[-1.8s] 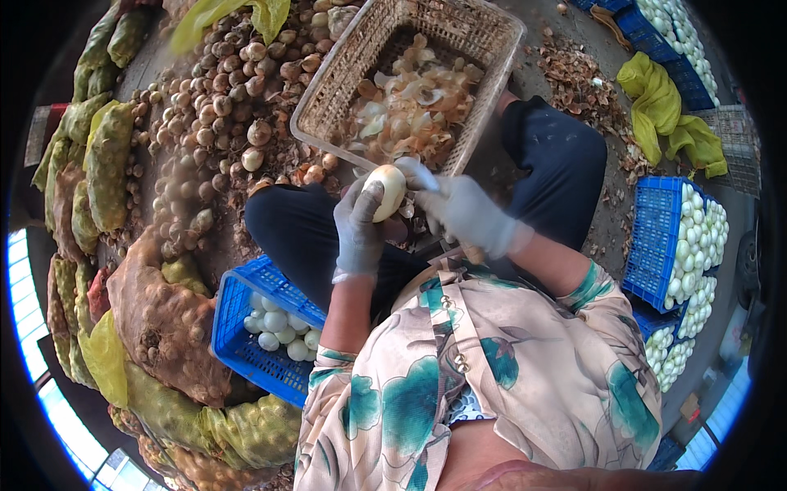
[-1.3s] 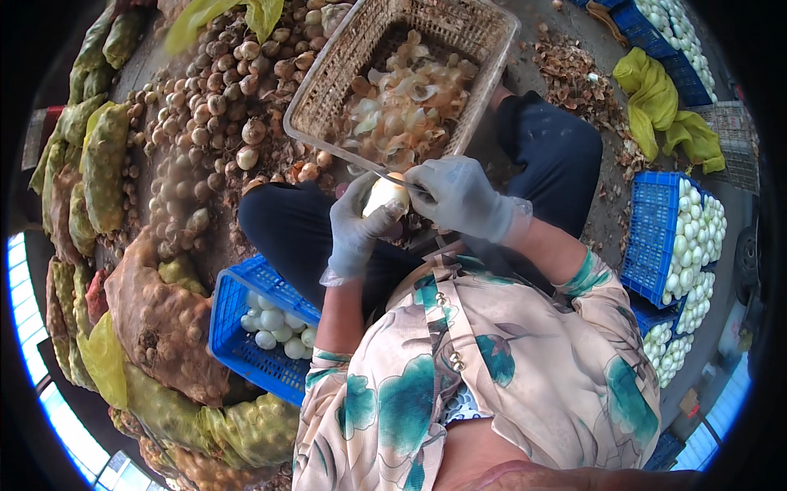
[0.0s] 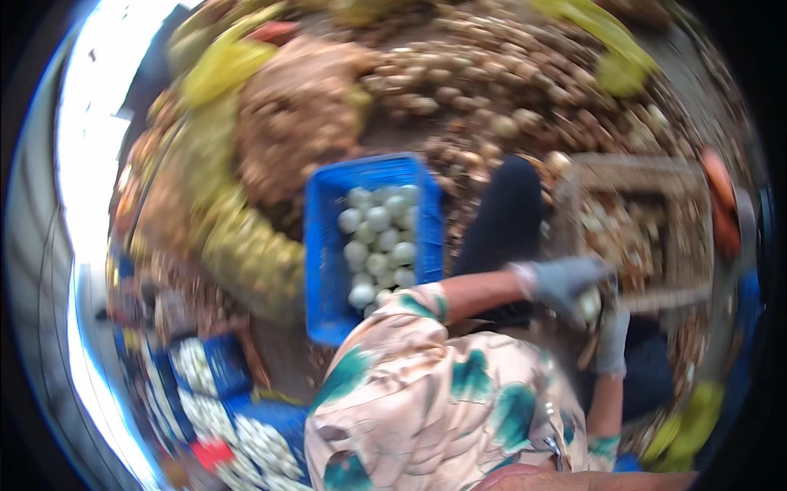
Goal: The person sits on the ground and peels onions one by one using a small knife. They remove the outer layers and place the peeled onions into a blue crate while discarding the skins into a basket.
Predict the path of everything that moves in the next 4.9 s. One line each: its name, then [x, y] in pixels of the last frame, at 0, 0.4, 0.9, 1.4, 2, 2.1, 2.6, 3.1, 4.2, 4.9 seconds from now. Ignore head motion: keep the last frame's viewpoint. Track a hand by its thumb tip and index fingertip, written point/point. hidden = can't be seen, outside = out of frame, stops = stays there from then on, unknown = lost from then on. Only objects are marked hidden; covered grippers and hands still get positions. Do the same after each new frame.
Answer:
small knife: [611, 295] [608, 298] [603, 302] [598, 307] [579, 268] [582, 268] [586, 272] [589, 278] [586, 290] [612, 301]
large white onion: [589, 304] [591, 283] [582, 281] [568, 241] [578, 258] [578, 257] [584, 261] [593, 265] [584, 274] [581, 278]
left hand: [578, 325]/[612, 272] [596, 311]/[597, 249] [583, 310]/[588, 254] [565, 249]/[575, 223] [578, 277]/[583, 236] [577, 275]/[582, 234] [586, 284]/[587, 235] [593, 281]/[597, 245] [581, 270]/[588, 260] [572, 264]/[590, 251]
right hand: [611, 291]/[605, 277] [599, 276]/[581, 264] [580, 283]/[572, 272] [576, 318]/[577, 306] [578, 293]/[607, 262] [579, 292]/[607, 264] [578, 293]/[606, 274] [582, 297]/[612, 280] [582, 307]/[613, 286] [602, 309]/[623, 294]

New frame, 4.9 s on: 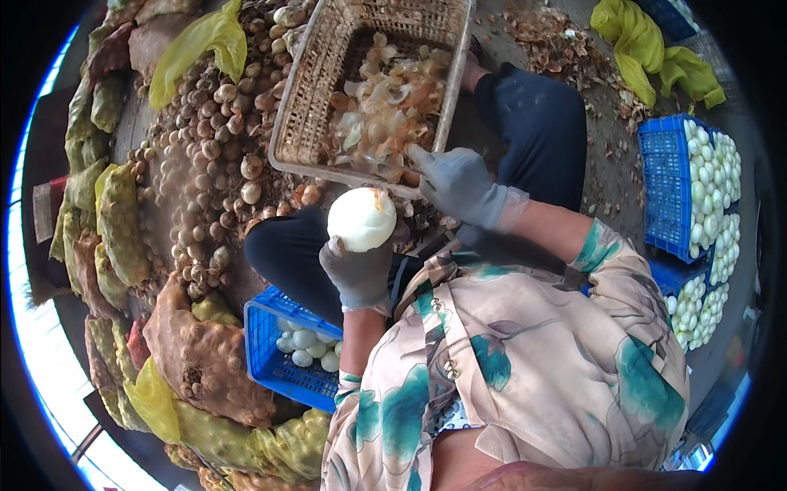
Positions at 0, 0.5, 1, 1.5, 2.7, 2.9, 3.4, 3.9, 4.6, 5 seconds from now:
small knife: [413, 168] [382, 183] [389, 181] [382, 146] [392, 182] [411, 157] hidden hidden hidden [433, 161]
large white onion: [362, 218] [369, 216] [369, 215] [381, 226] [378, 220] [392, 227] [389, 215] [396, 219] [406, 232] [272, 364]
left hand: [331, 241]/[343, 190] [362, 235]/[365, 187] [357, 227]/[373, 191] [368, 240]/[379, 187] [369, 235]/[382, 190] [380, 246]/[390, 186] [405, 229]/[381, 183] [412, 229]/[394, 191] [418, 250]/[397, 203] [271, 353]/[262, 360]
right hand: [420, 181]/[408, 153] [394, 202]/[397, 192] [394, 207]/[395, 188] [404, 162]/[409, 153] [405, 195]/[407, 184] [409, 165]/[413, 158] [428, 168]/[421, 153] [428, 189]/[415, 170] [414, 176]/[419, 174] [423, 174]/[421, 176]

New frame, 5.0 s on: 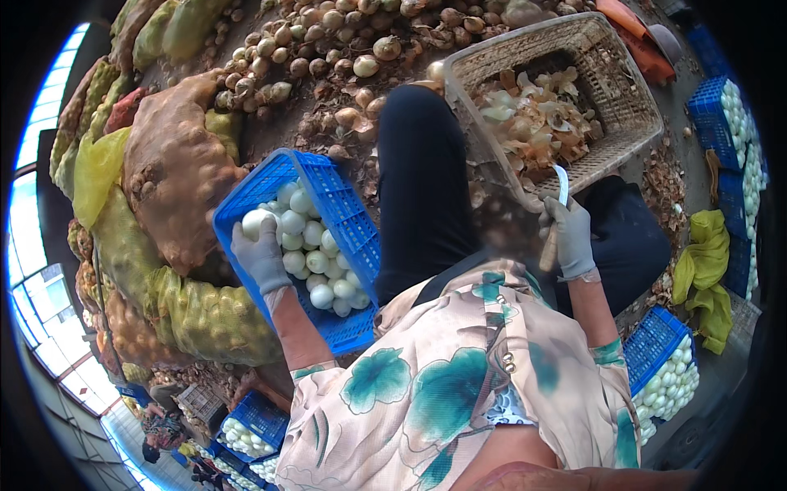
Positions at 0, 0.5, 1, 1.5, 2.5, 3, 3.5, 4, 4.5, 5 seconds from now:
small knife: [562, 196] [555, 219] [548, 226] [535, 178] [493, 154] [502, 133] [532, 136] [563, 141] [519, 169] [500, 165]
brown-skinned onion: [376, 108] [376, 108] [378, 110] [391, 31] [480, 148] [502, 136] [521, 131] [537, 159] [490, 159] [489, 158]
left hand: [270, 214]/[249, 213] [378, 120]/[372, 118] [391, 116]/[373, 116] [409, 54]/[397, 30] [472, 164]/[472, 131] [504, 158]/[501, 126] [522, 149]/[516, 116] [528, 176]/[524, 132] [487, 157]/[476, 142] [487, 161]/[473, 143]
right hand: [548, 197]/[541, 196] [537, 229]/[530, 222] [526, 235]/[523, 229] [519, 198]/[519, 193] [497, 174]/[503, 169] [519, 157]/[525, 137] [543, 168]/[553, 163] [550, 145]/[536, 144] [515, 177]/[519, 179] [504, 185]/[507, 184]

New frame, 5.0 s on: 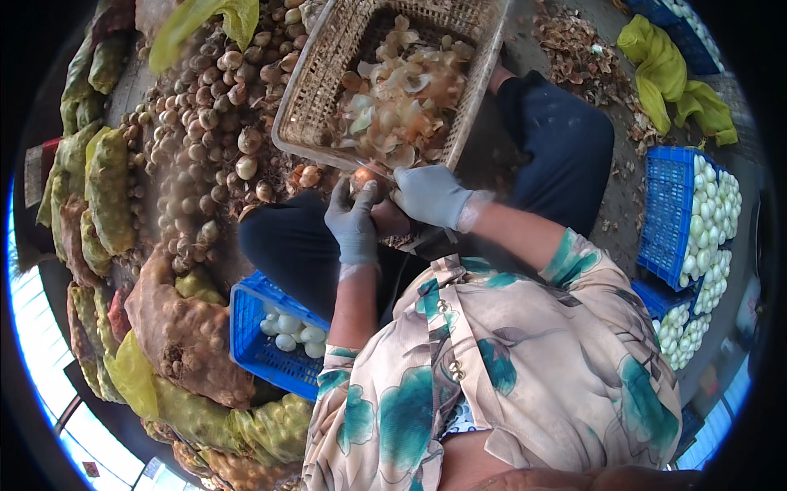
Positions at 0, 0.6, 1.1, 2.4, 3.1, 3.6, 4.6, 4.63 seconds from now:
small knife: [384, 177] [387, 163] [426, 122] [423, 151] [391, 199] stops
brown-skinned onion: [366, 183] [365, 180] [379, 175] [385, 185] [353, 196] [363, 201] [353, 198] [353, 198]
left hand: [368, 185]/[352, 175] [365, 184]/[352, 172] [360, 185]/[362, 159] [403, 200]/[369, 160] [307, 194]/[346, 175] [328, 193]/[358, 184] [316, 193]/[349, 181] [316, 192]/[350, 180]
right hand: [399, 191]/[404, 185] [403, 184]/[411, 181] [400, 148]/[400, 159] [408, 169]/[407, 181] [399, 220]/[408, 209] [389, 211]/[404, 204] [404, 212]/[414, 205] [404, 213]/[414, 207]

